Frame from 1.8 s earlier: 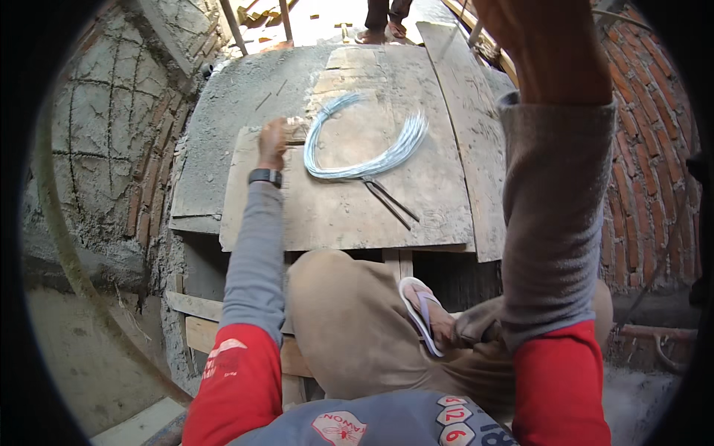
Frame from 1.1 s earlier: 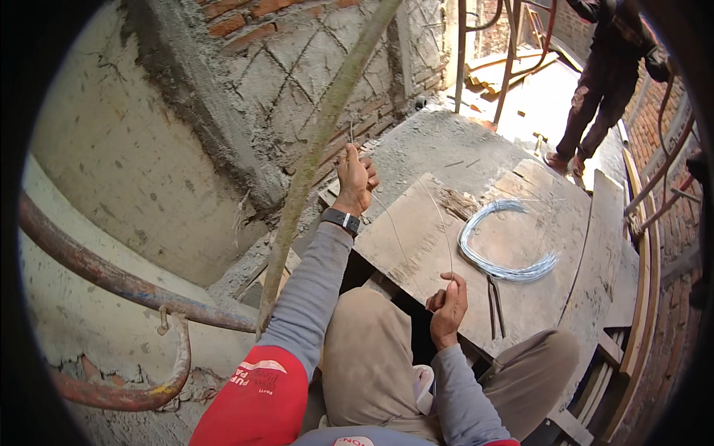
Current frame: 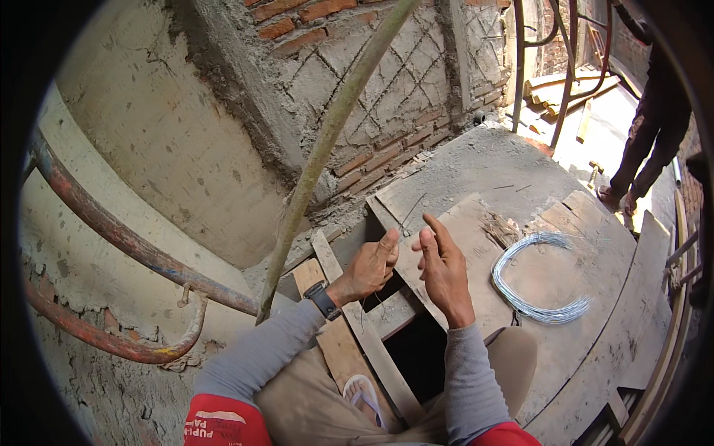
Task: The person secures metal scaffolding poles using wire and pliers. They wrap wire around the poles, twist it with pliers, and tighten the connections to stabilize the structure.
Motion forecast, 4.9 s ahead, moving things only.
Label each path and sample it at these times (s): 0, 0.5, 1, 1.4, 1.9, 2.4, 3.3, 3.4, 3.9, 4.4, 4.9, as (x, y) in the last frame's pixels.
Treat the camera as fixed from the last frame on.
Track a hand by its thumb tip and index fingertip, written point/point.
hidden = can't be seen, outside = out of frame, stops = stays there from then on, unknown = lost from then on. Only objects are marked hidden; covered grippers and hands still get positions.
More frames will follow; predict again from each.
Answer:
strand of silver tie wire: (385, 279) (383, 313) (377, 343) (384, 335) (390, 332) (361, 307) (319, 312) (307, 310) (282, 317) (276, 306) (270, 313)
left hand: (388, 225)/(383, 263) (386, 274)/(391, 317) (401, 304)/(407, 327) (351, 265)/(361, 260) (366, 281)/(367, 277) (299, 243)/(319, 241) (231, 237)/(247, 238) (233, 242)/(250, 247) (267, 338)/(263, 336) (261, 313)/(243, 305) (235, 303)/(246, 296)
right hand: (421, 231)/(418, 226) (403, 251)/(404, 230) (396, 254)/(393, 240) (369, 274)/(371, 269) (371, 278)/(373, 281) (373, 284)/(377, 302) (371, 355)/(404, 372) (339, 355)/(350, 339) (309, 333)/(304, 325) (301, 314)/(298, 309) (274, 316)/(283, 320)

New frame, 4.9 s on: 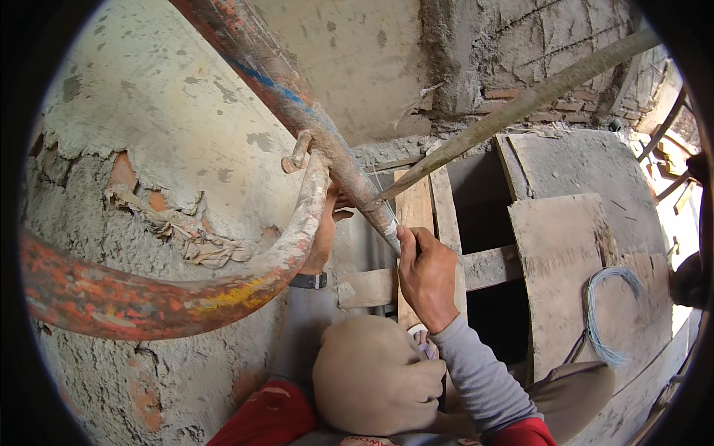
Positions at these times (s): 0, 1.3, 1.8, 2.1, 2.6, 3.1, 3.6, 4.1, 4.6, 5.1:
strand of silver tie wire: (385, 220) (328, 221) (332, 212) (350, 219) (361, 215) (364, 217) (365, 212) (368, 207) (369, 205) (373, 192)
left hand: (334, 188)/(348, 183) (345, 220)/(337, 194) (342, 203)/(350, 206) (334, 205)/(334, 203) (325, 207)/(317, 197) (323, 197)/(320, 192) (320, 199)/(313, 189) (314, 174)/(320, 164) (356, 215)/(340, 206) (368, 216)/(336, 201)
right hand: (403, 230)/(406, 238) (314, 201)/(310, 191) (326, 208)/(317, 201) (362, 245)/(348, 234) (321, 171)/(311, 166) (340, 141)/(331, 149) (335, 140)/(328, 147) (368, 140)/(358, 148) (460, 137)/(435, 147) (449, 137)/(427, 152)

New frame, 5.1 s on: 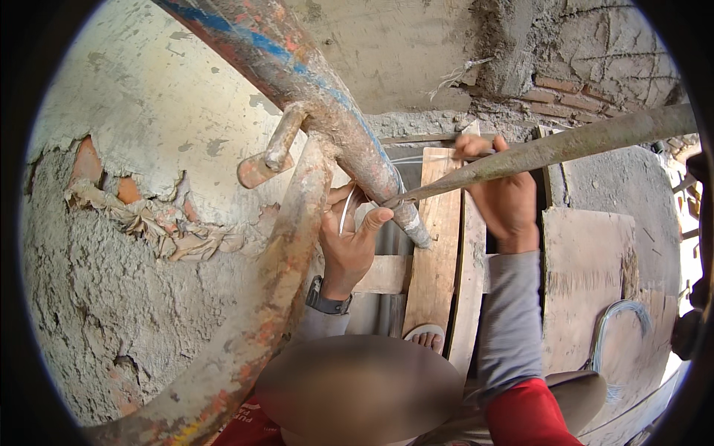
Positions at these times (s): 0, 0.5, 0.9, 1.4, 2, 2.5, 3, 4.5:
black metal pincer pliers: (587, 363) (587, 363) (587, 363) (587, 363) (587, 363) (587, 363) (587, 363) (499, 266)
strand of silver tie wire: (399, 184) (402, 182) (398, 182) (398, 185) (397, 187) (399, 187) (372, 194) (383, 202)
left hand: (389, 213)/(351, 187) (388, 217)/(349, 179) (385, 214)/(346, 170) (389, 213)/(345, 175) (383, 212)/(353, 177) (383, 211)/(352, 164) (391, 126)/(401, 138) (463, 193)/(440, 192)
right hand: (506, 130)/(476, 145) (466, 211)/(447, 213) (439, 207)/(436, 199) (396, 157)/(400, 158) (401, 171)/(416, 185) (426, 156)/(405, 166) (432, 181)/(426, 172) (486, 291)/(474, 253)

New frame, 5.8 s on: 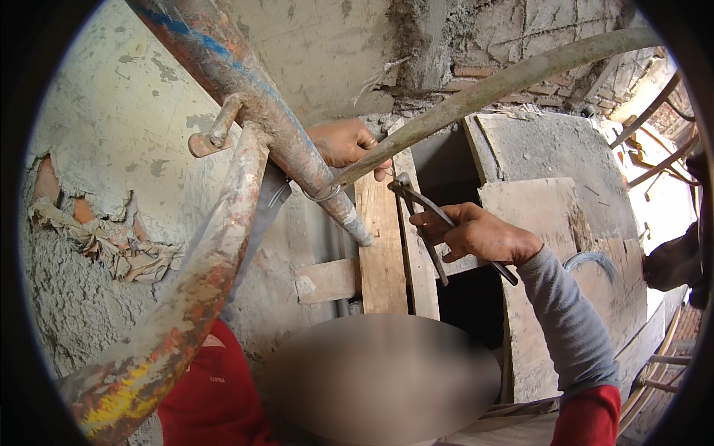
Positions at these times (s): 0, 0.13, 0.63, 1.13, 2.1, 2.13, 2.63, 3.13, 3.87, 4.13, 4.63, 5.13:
black metal pincer pliers: (437, 223) (435, 224) (436, 224) (521, 243) (540, 287) stops
left hand: (389, 172)/(371, 178) (390, 175)/(371, 178) (389, 174)/(373, 179) (382, 163)/(384, 168) (330, 141)/(333, 170) (331, 146)/(336, 171) (318, 179)/(332, 178) (340, 176)/(378, 174) (293, 183)/(290, 180) (289, 198)/(284, 193) (276, 192)/(290, 168) (256, 171)/(282, 151)
right hand: (441, 246)/(414, 224) (440, 247)/(413, 225) (433, 237)/(427, 237) (523, 262)/(517, 249) (478, 224)/(483, 209) (464, 220)/(469, 205) (380, 158)/(378, 150) (349, 190)/(360, 215) (356, 224)/(369, 252) (364, 206)/(385, 234) (375, 215)/(399, 235) (386, 217)/(410, 227)

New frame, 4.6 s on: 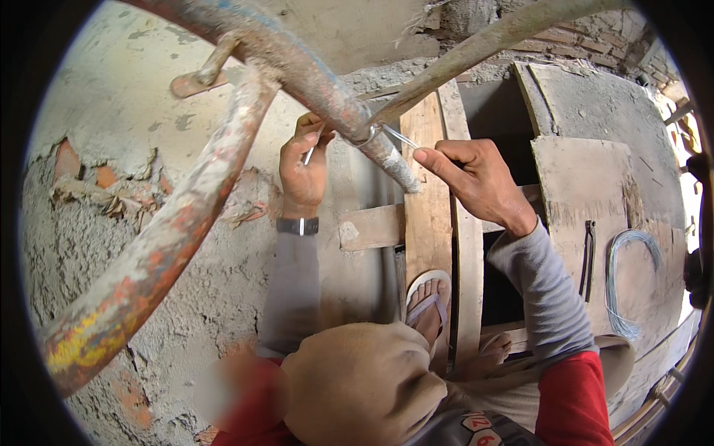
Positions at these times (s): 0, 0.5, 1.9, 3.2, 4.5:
left hand: (308, 133)/(323, 108) (288, 114)/(314, 92) (347, 148)/(340, 142) (338, 141)/(327, 119) (352, 133)/(353, 111)
right hand: (414, 155)/(442, 179) (426, 156)/(454, 170) (361, 182)/(367, 204) (365, 157)/(370, 166) (587, 272)/(590, 271)

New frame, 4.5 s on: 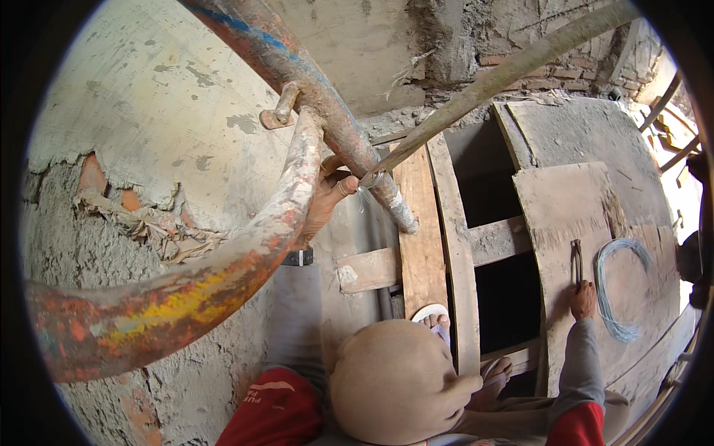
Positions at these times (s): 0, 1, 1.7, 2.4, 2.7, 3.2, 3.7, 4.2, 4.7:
black metal pincer pliers: (578, 271) (360, 251) (358, 243) (381, 258) (378, 255) (390, 260) (389, 259) (393, 261) (400, 258)
left hand: (355, 181)/(355, 161) (359, 180)/(349, 154) (359, 182)/(350, 154) (351, 179)/(347, 157) (352, 180)/(351, 156) (355, 176)/(351, 159) (368, 211)/(362, 188) (378, 226)/(370, 218) (390, 236)/(404, 260)
right hand: (577, 288)/(581, 286) (363, 295)/(348, 270) (355, 285)/(344, 269) (398, 261)/(370, 283) (373, 278)/(381, 263) (393, 256)/(369, 290) (392, 284)/(370, 269) (402, 270)/(378, 289) (392, 292)/(399, 298)

